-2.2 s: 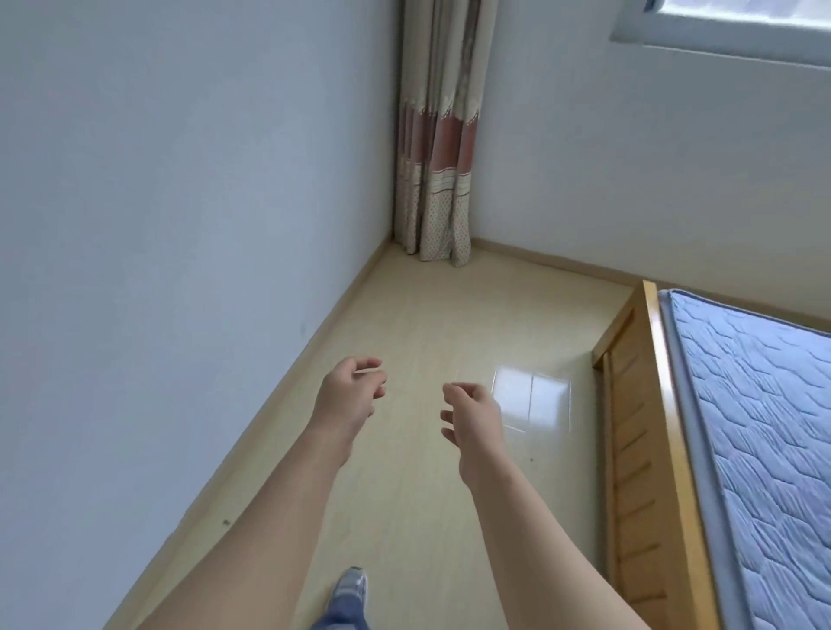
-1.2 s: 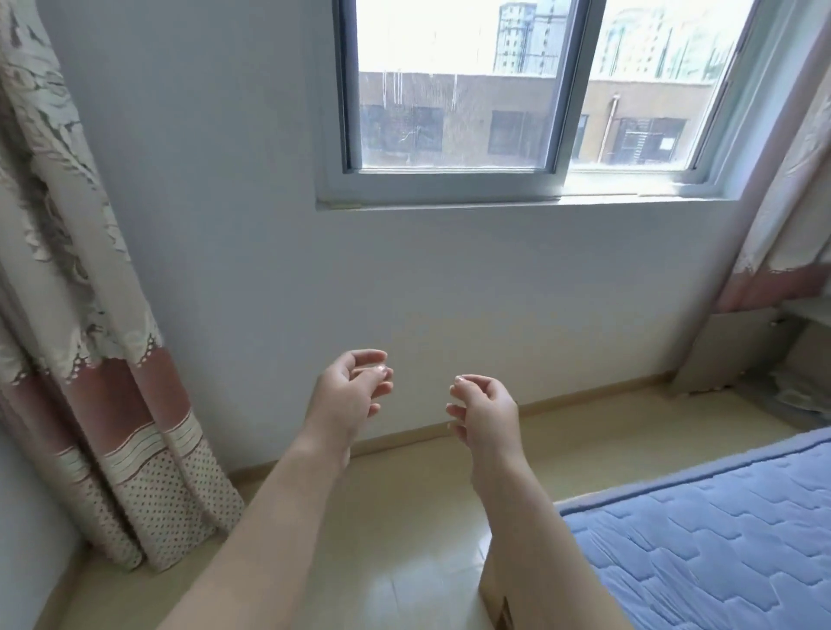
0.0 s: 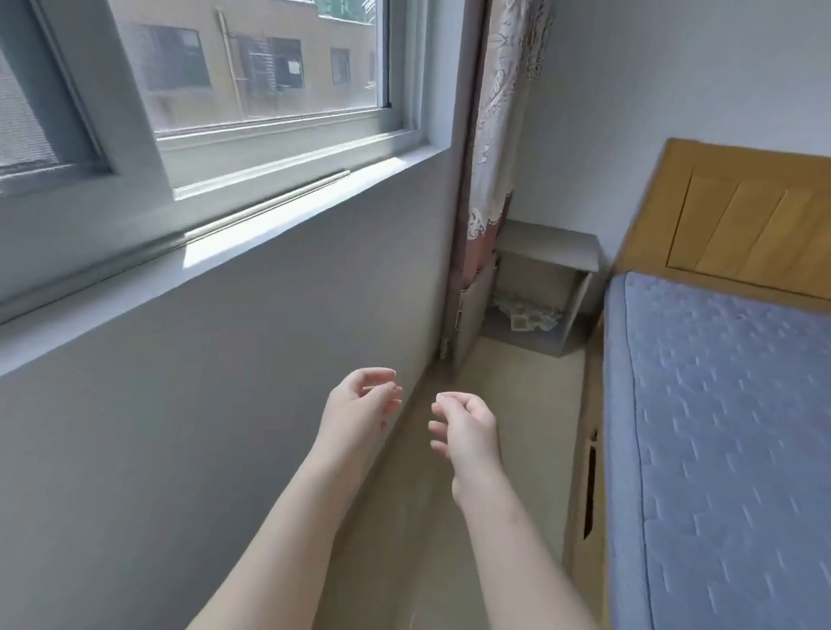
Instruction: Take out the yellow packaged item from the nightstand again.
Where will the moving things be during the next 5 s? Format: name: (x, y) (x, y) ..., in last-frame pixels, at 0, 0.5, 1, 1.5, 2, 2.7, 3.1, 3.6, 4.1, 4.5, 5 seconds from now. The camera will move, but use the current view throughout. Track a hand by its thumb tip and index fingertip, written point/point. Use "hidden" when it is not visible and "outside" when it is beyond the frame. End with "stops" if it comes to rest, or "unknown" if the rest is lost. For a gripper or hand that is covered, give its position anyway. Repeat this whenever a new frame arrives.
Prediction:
left hand: (397, 382)/(402, 368) (469, 279)/(475, 273) (504, 237)/(509, 232) (532, 248)/(535, 246) (528, 304)/(530, 302) (525, 323)/(523, 314) (528, 326)/(523, 314) (524, 328)/(521, 317) (523, 334)/(518, 325) (520, 325)/(518, 324) (521, 328)/(511, 316)
right hand: (438, 394)/(435, 394) (495, 296)/(494, 294) (522, 247)/(521, 246) (543, 250)/(542, 250) (539, 304)/(539, 302) (536, 332)/(536, 330) (528, 318)/(534, 311) (523, 327)/(527, 321) (530, 343)/(533, 330) (539, 342)/(533, 335) (537, 343)/(539, 331)

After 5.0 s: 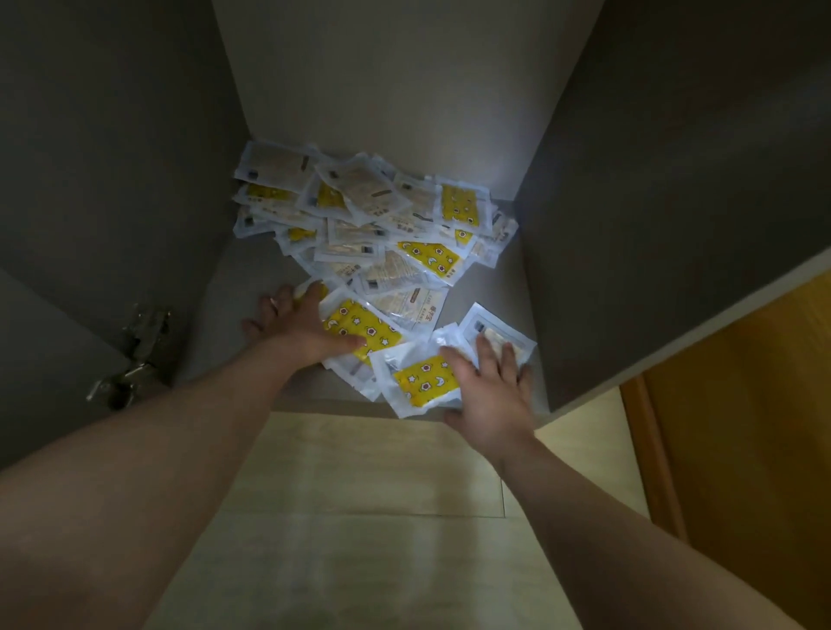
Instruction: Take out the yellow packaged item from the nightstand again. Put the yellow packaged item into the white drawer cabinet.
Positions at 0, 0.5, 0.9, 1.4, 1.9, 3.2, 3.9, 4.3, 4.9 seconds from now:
bunch of yellow and white packets: (396, 356) (399, 392) hidden hidden hidden hidden hidden hidden hidden
left hand: (366, 339)/(318, 277) (390, 392)/(383, 372) unknown
right hand: (443, 406)/(445, 340) (456, 425)/(419, 386) unknown

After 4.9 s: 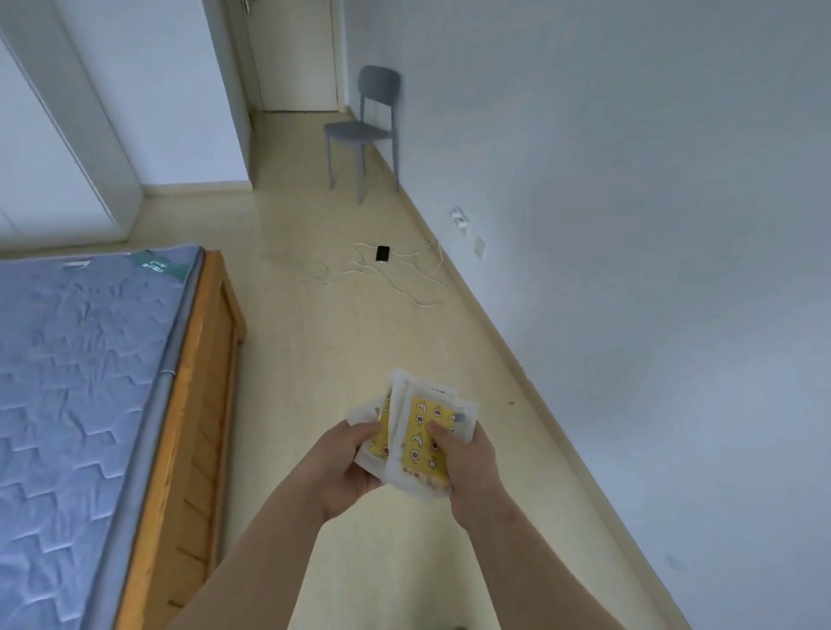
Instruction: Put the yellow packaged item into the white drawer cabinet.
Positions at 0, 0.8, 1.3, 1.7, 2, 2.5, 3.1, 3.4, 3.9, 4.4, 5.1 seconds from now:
bunch of yellow and white packets: (415, 435) (337, 204) (265, 145) (223, 113) (175, 107) (55, 94) outside outside outside outside outside
left hand: (386, 430)/(407, 421) (316, 192)/(324, 195) (253, 143)/(250, 140) (212, 115)/(209, 114) (163, 110)/(159, 108) (42, 96)/(36, 94) outside outside outside outside outside
right hand: (428, 425)/(432, 417) (342, 205)/(342, 201) (268, 142)/(269, 140) (227, 111)/(226, 110) (178, 103)/(177, 103) (58, 91)/(57, 91) outside outside outside outside outside

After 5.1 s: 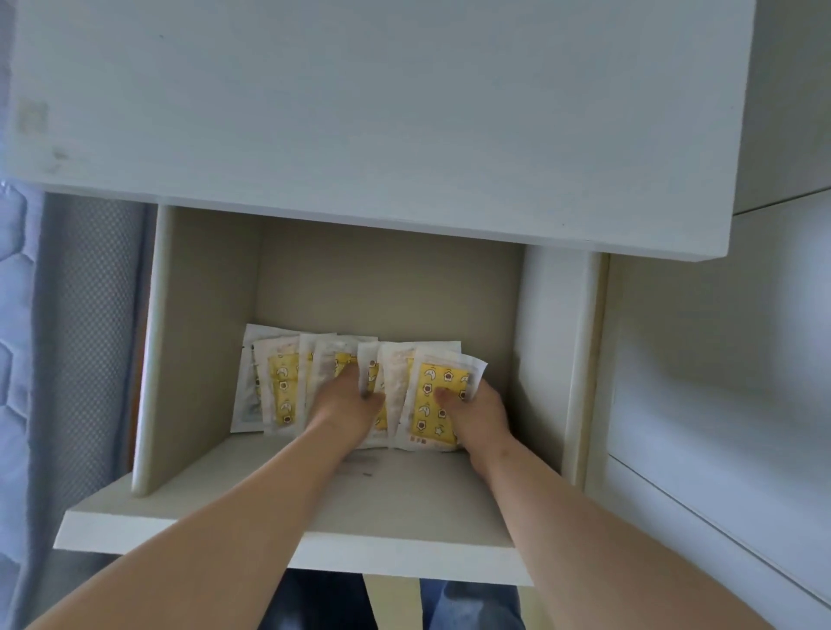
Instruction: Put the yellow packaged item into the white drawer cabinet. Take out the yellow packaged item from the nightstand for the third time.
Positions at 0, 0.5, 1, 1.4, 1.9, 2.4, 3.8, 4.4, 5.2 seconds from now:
left hand: (378, 385)/(360, 370) (391, 386)/(374, 321) (401, 409)/(406, 328) (402, 405)/(408, 327) (384, 404)/(399, 329) (400, 418)/(392, 330) unknown
right hand: (439, 389)/(434, 378) (449, 389)/(460, 382) (467, 388)/(467, 337) (433, 405)/(442, 341) (418, 394)/(430, 335) (433, 421)/(467, 349) unknown

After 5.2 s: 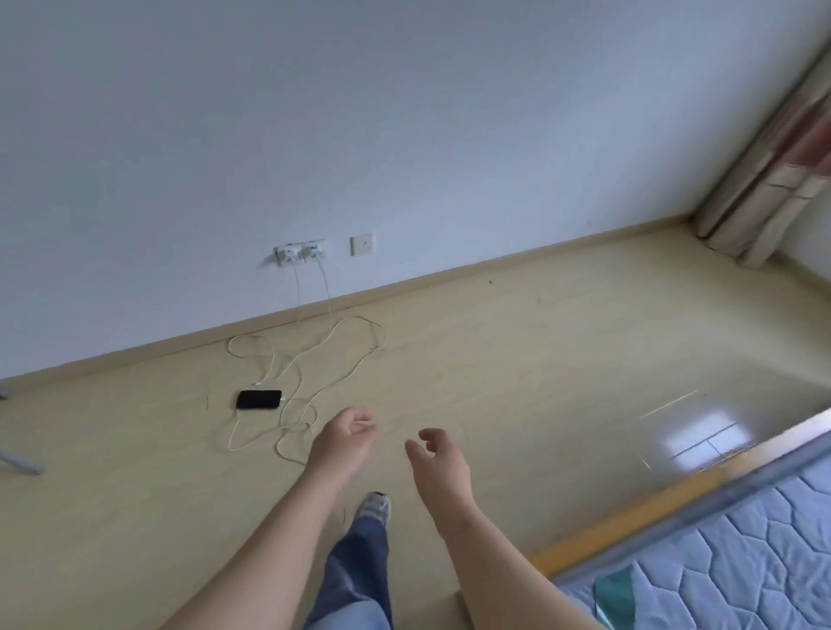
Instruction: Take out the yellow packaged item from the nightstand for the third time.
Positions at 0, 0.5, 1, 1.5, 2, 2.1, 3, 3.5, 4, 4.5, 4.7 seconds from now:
left hand: (374, 420)/(376, 411) (507, 258)/(508, 257) (650, 198)/(650, 198) (765, 176)/(766, 177) outside outside outside outside outside outside outside
right hand: (413, 435)/(418, 424) (518, 281)/(521, 287) (664, 214)/(663, 222) (778, 197)/(778, 207) outside outside outside outside outside outside outside

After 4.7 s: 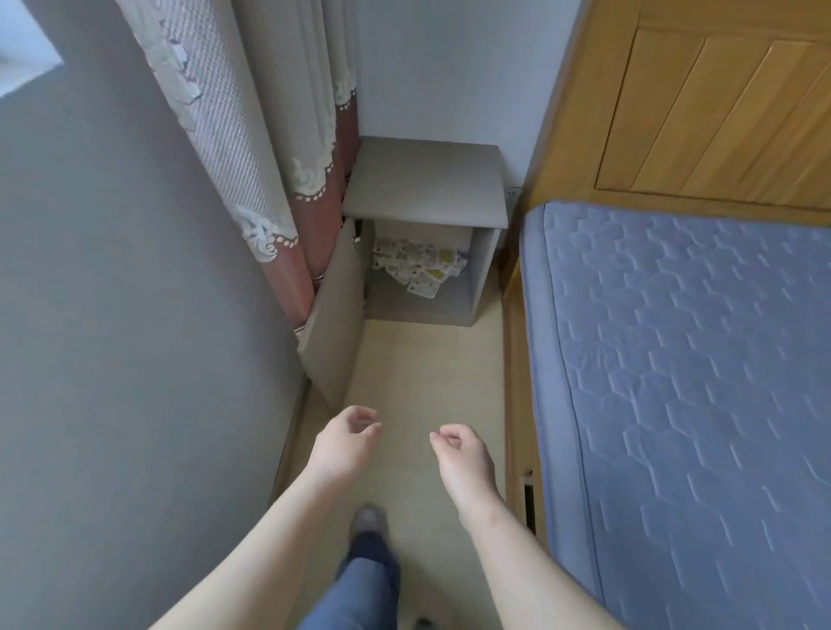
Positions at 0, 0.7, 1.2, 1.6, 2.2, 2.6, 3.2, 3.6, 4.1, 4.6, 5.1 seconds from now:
small stack of yellow and white packets: (423, 284) (423, 284) (423, 284) (423, 284) (420, 286) (427, 287) (414, 303) (416, 305) (413, 304) (413, 294) (411, 296)
left hand: (377, 424)/(379, 416) (410, 236)/(410, 238) (408, 280)/(408, 281) (402, 295)/(401, 294) (404, 296)/(395, 284) (405, 304)/(395, 290) (394, 302)/(392, 291) (402, 307)/(398, 306) (404, 304)/(406, 303) (399, 305)/(408, 300) (416, 304)/(406, 293)
right hand: (433, 433)/(435, 430) (435, 249)/(436, 252) (421, 290)/(422, 291) (420, 296)/(420, 295) (422, 285)/(426, 273) (418, 270)/(428, 255) (405, 307)/(410, 288) (420, 300)/(420, 293) (418, 300)/(412, 294) (430, 291)/(430, 288) (429, 289)/(443, 277)

